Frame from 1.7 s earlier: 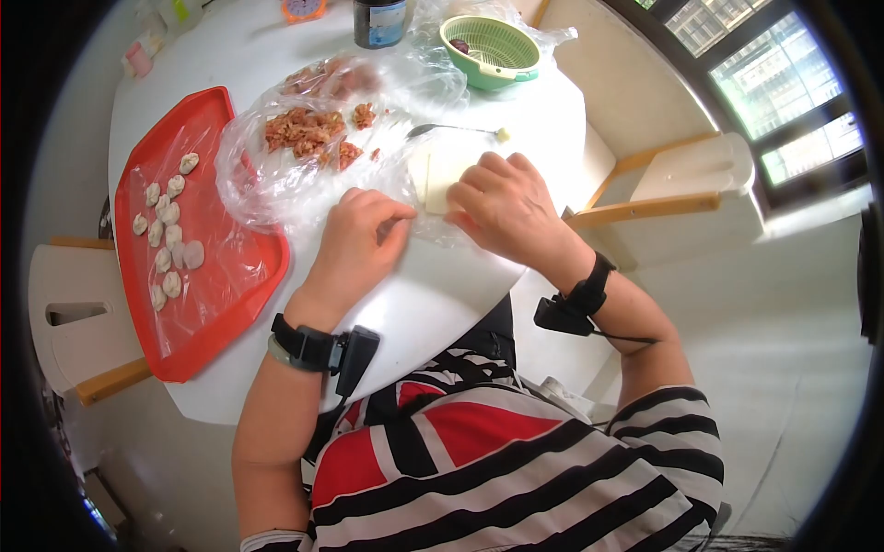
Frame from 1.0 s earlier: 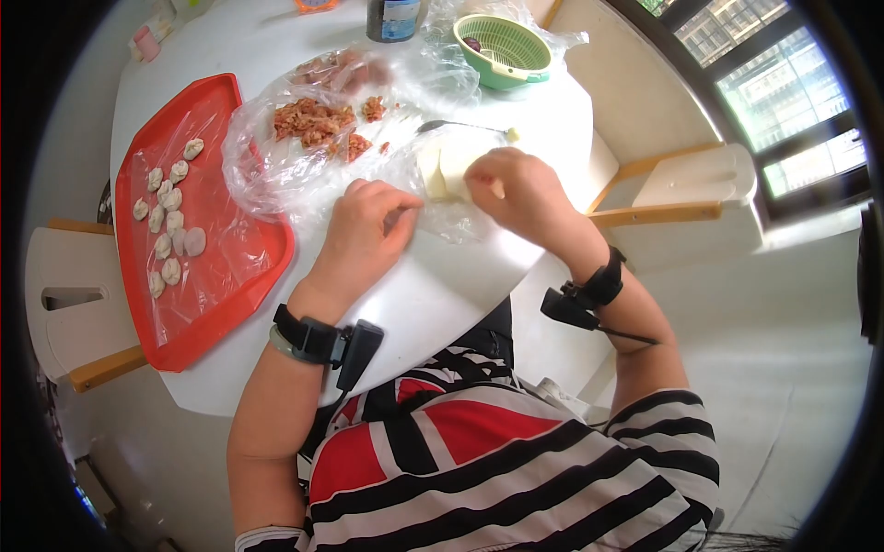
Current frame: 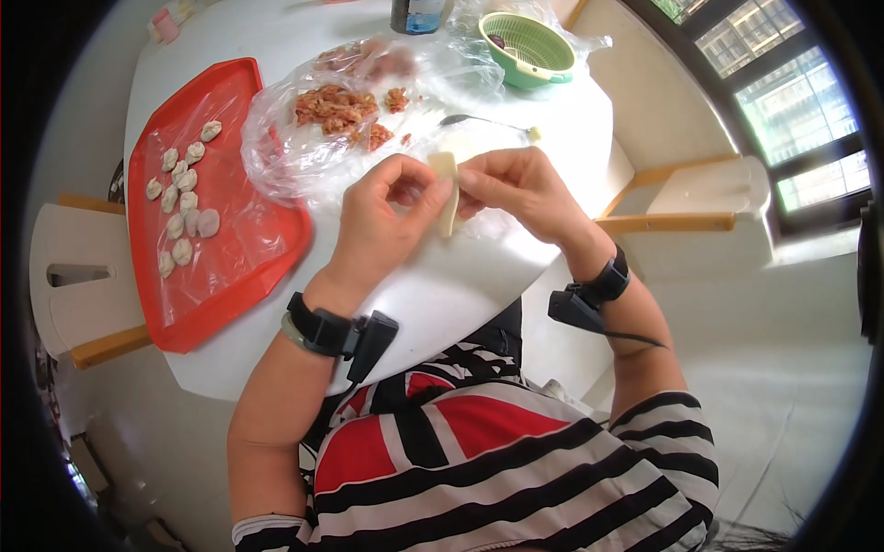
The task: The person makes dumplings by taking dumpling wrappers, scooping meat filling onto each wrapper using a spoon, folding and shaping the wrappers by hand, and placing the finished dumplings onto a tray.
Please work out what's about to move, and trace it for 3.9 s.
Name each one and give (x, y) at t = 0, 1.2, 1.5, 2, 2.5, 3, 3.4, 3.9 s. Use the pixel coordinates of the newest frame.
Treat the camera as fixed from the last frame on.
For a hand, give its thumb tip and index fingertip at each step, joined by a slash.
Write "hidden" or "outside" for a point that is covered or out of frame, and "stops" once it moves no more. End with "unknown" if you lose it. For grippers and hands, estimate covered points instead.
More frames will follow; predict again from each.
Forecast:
pale dumpling wrapper: (445, 190) (437, 190) (436, 189) (436, 188) (433, 200) (395, 164) (384, 158) (406, 183)
pale dumpling wrapper: (449, 192) (443, 192) (442, 191) (442, 191) (444, 209) (461, 162) (487, 161) (479, 166)
right hand: (466, 172)/(451, 179) (461, 173)/(446, 173) (460, 176)/(446, 173) (456, 175)/(445, 174) (451, 178)/(448, 169) (500, 147)/(498, 149) (523, 135)/(514, 136) (545, 128)/(533, 122)

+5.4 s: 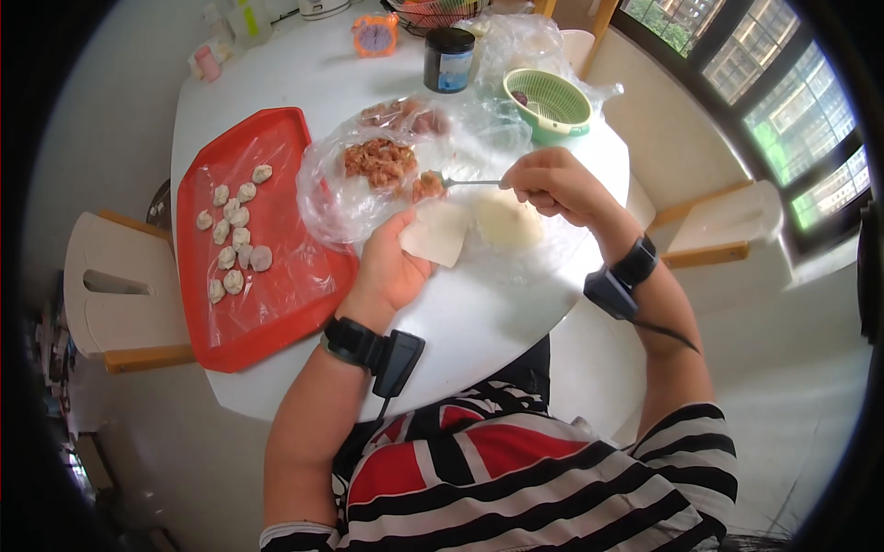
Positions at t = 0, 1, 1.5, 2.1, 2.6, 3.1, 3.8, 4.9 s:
metal spoon: (472, 182) (478, 185) (468, 189) (466, 167) (473, 185) (479, 173) (469, 187) (457, 161)
pale dumpling wrapper: (437, 232) (449, 246) (450, 245) (449, 246) (449, 243) (424, 224) (445, 248) (444, 248)
left hand: (406, 206)/(434, 196) (430, 217)/(454, 217) (431, 220)/(452, 217) (431, 218)/(453, 216) (430, 216)/(453, 218) (401, 195)/(422, 190) (429, 219)/(448, 220) (429, 217)/(447, 221)
right hand: (514, 178)/(509, 185) (513, 181)/(509, 178) (500, 176)/(498, 181) (499, 161)/(496, 164) (507, 172)/(502, 176) (509, 164)/(505, 167) (491, 169)/(489, 166) (485, 152)/(483, 149)

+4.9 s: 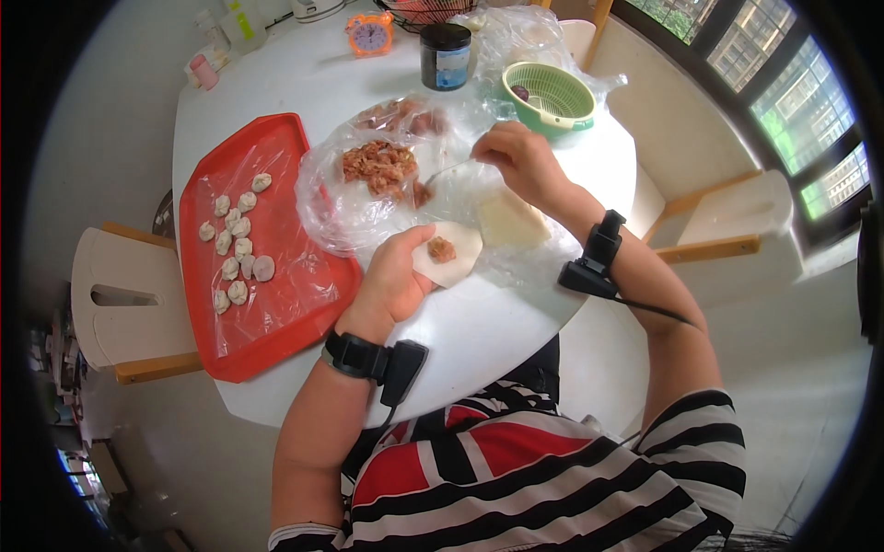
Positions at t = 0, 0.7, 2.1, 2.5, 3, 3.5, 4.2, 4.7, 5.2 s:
metal spoon: (453, 166) (457, 174) (458, 190) (458, 194) (470, 183) (459, 203) (461, 196) (457, 191) (460, 175)
pale dumpling wrapper: (446, 253) (446, 251) (448, 251) (447, 249) (458, 261) (459, 260) (425, 225) stops
left hand: (429, 222)/(448, 224) (428, 222)/(448, 223) (432, 222)/(450, 220) (431, 221)/(448, 218) (444, 229)/(467, 229) (444, 229)/(464, 231) (389, 194)/(422, 185) (385, 193)/(421, 184) (389, 191)/(429, 182)
right hand: (485, 152)/(483, 150) (490, 155)/(485, 154) (487, 174)/(480, 170) (494, 180)/(488, 182) (500, 169)/(499, 171) (486, 187)/(483, 191) (498, 190)/(496, 187) (497, 180)/(496, 188) (492, 168)/(491, 163)

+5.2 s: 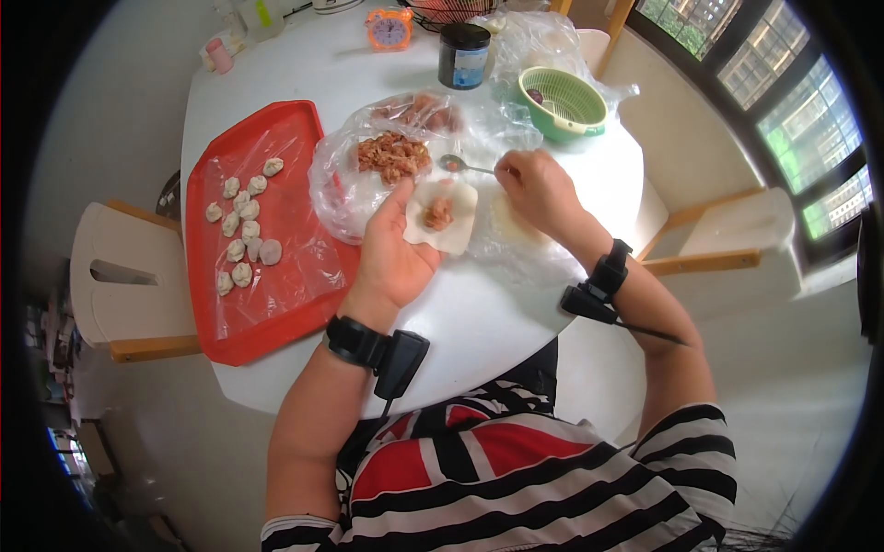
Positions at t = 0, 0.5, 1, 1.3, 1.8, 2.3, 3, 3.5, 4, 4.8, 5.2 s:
pale dumpling wrapper: (441, 215) (442, 222) (428, 222) (424, 217) (442, 196) (463, 202) (471, 214) (459, 206) (466, 212) (466, 232) (466, 213)
left hand: (405, 181)/(444, 175) (414, 185)/(445, 183) (407, 179)/(445, 179) (406, 180)/(443, 183) (421, 188)/(448, 177) (441, 191)/(457, 174) (449, 197)/(465, 188) (441, 194)/(458, 185) (463, 206)/(477, 194) (462, 217)/(471, 211) (458, 208)/(463, 192)
right hand: (505, 166)/(504, 162) (476, 203)/(475, 199) (450, 223)/(448, 217) (430, 235)/(426, 224) (459, 203)/(462, 199) (468, 183)/(469, 178) (472, 187)/(473, 181) (482, 208)/(487, 205) (483, 204)/(478, 183) (484, 220)/(480, 209) (483, 204)/(483, 200)

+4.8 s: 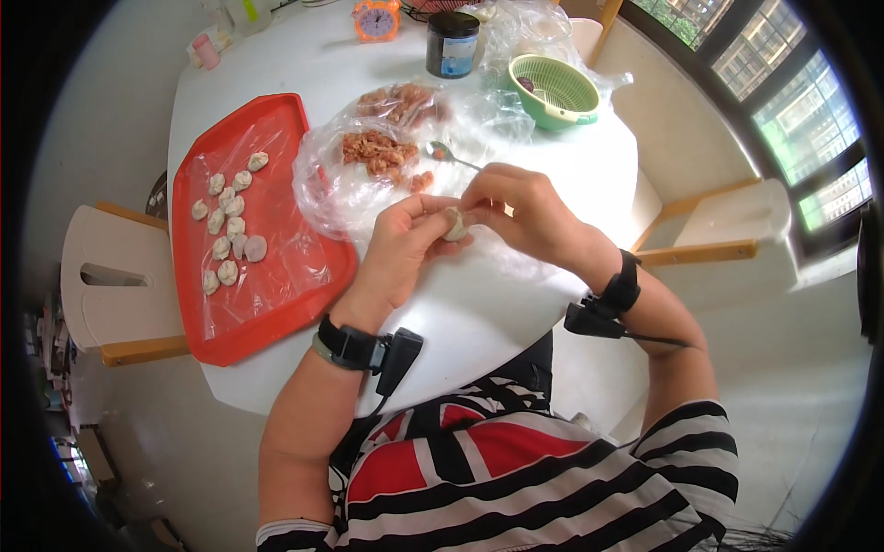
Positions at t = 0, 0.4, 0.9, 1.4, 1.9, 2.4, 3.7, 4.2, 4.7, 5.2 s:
pale dumpling wrapper: (454, 224) (455, 204) (455, 225) (457, 215) (446, 195) (446, 203) (442, 197) stops
left hand: (450, 208)/(459, 201) (445, 198)/(451, 182) (444, 207)/(459, 197) (451, 205)/(460, 192) (438, 194)/(439, 175) (450, 199)/(449, 178) (422, 184)/(434, 175) (438, 196)/(440, 172) (440, 198)/(438, 176) (448, 194)/(447, 180)
right hand: (473, 210)/(469, 199) (472, 193)/(472, 189) (484, 220)/(461, 205) (473, 205)/(465, 200) (459, 186)/(467, 187) (476, 203)/(467, 188) (474, 203)/(469, 195) (469, 196)/(468, 194) (455, 204)/(460, 202) (470, 198)/(460, 189)

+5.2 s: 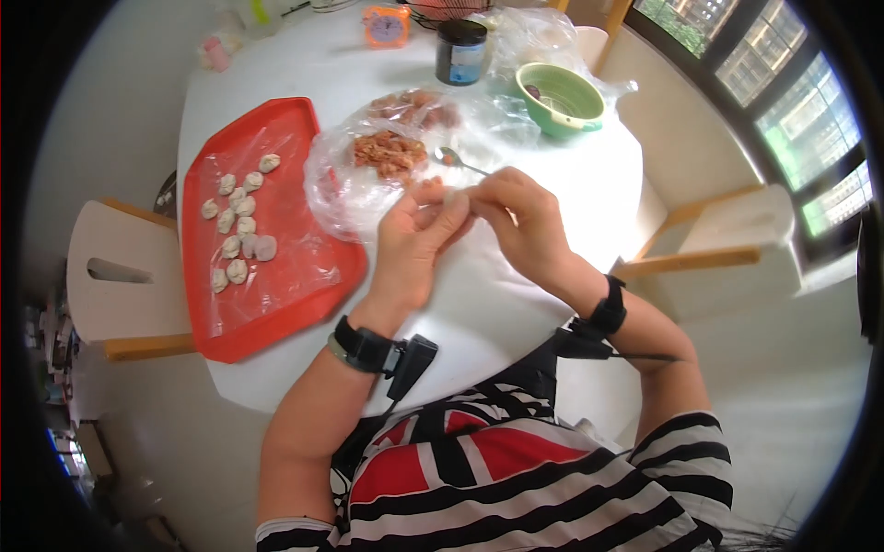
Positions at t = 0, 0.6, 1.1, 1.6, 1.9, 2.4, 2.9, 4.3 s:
metal spoon: (466, 166) (466, 166) (466, 166) (466, 166) (466, 166) (486, 161) (485, 163) (474, 163)
pale dumpling wrapper: (453, 199) (268, 151) (247, 198) (274, 205) stops
pale dumpling wrapper: hidden (524, 210) (524, 210) (524, 210) (524, 210) (524, 210) (515, 211) (466, 226)
left hand: (457, 197)/(456, 183) (256, 148)/(272, 131) (253, 213)/(258, 206) (278, 178)/(275, 180) (407, 167)/(406, 140) (489, 251)/(491, 232) (473, 238)/(465, 198) (458, 209)/(470, 199)
right hand: (478, 201)/(468, 191) (494, 273)/(486, 264) (496, 286)/(490, 274) (537, 248)/(538, 234) (545, 202)/(545, 188) (542, 173)/(542, 167) (533, 194)/(538, 184) (506, 163)/(509, 160)

